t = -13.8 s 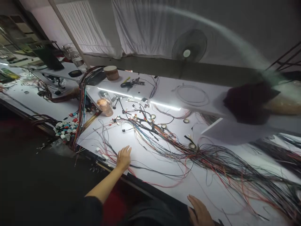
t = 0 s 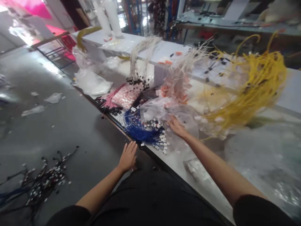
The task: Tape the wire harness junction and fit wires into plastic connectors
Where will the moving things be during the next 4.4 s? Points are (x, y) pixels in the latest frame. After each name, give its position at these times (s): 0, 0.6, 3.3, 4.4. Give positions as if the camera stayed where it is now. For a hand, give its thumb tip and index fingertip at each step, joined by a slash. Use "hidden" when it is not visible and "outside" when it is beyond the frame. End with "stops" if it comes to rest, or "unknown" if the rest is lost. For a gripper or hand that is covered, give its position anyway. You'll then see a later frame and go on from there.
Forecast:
pink wire with black connector: hidden hidden (88, 79) outside
left hand: (134, 155)/(138, 145) (109, 192)/(110, 177) (55, 154)/(60, 155) outside
right hand: (167, 121)/(168, 115) (159, 135)/(161, 127) (83, 76)/(91, 80) outside

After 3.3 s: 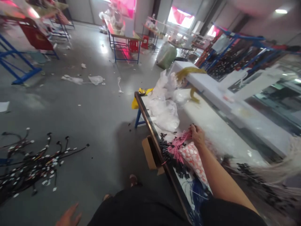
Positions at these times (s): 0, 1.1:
pink wire with black connector: (192, 129) (98, 70)
left hand: (88, 202)/(90, 198) (94, 80)/(100, 79)
right hand: (192, 124)/(190, 127) (98, 65)/(93, 67)

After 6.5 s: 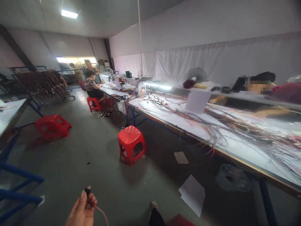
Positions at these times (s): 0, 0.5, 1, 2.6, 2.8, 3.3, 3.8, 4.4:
pink wire with black connector: (90, 198) (112, 133) (136, 105) (134, 103) (133, 104) (137, 103) stops
red and black wire harness: hidden (153, 117) (153, 117) (153, 117) (153, 117) (153, 114) (147, 107) (147, 107)
left hand: (87, 193)/(90, 189) (110, 132)/(111, 130) (135, 103)/(135, 104) (134, 101)/(134, 103) (133, 102)/(134, 103) (137, 101)/(138, 103) stops

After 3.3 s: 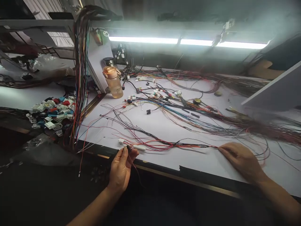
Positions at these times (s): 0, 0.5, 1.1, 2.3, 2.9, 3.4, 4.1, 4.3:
pink wire with black connector: (129, 155) (130, 148) (126, 152) (136, 157) (138, 158) (137, 160) (140, 155) (141, 153)
red and black wire harness: (175, 145) (171, 149) (171, 149) (172, 148) (171, 156) (163, 156) (164, 151) (163, 150)
left hand: (127, 148)/(129, 148) (128, 143)/(130, 142) (124, 146)/(128, 146) (135, 160)/(138, 156) (137, 162)/(141, 158) (136, 163)/(140, 160) (139, 159)/(144, 155) (139, 156)/(144, 152)
right hand: (221, 151)/(220, 148) (182, 126)/(179, 122) (156, 109)/(155, 109) (176, 143)/(174, 141) (174, 160)/(175, 161) (166, 159)/(164, 153) (168, 147)/(169, 149) (166, 144)/(167, 145)

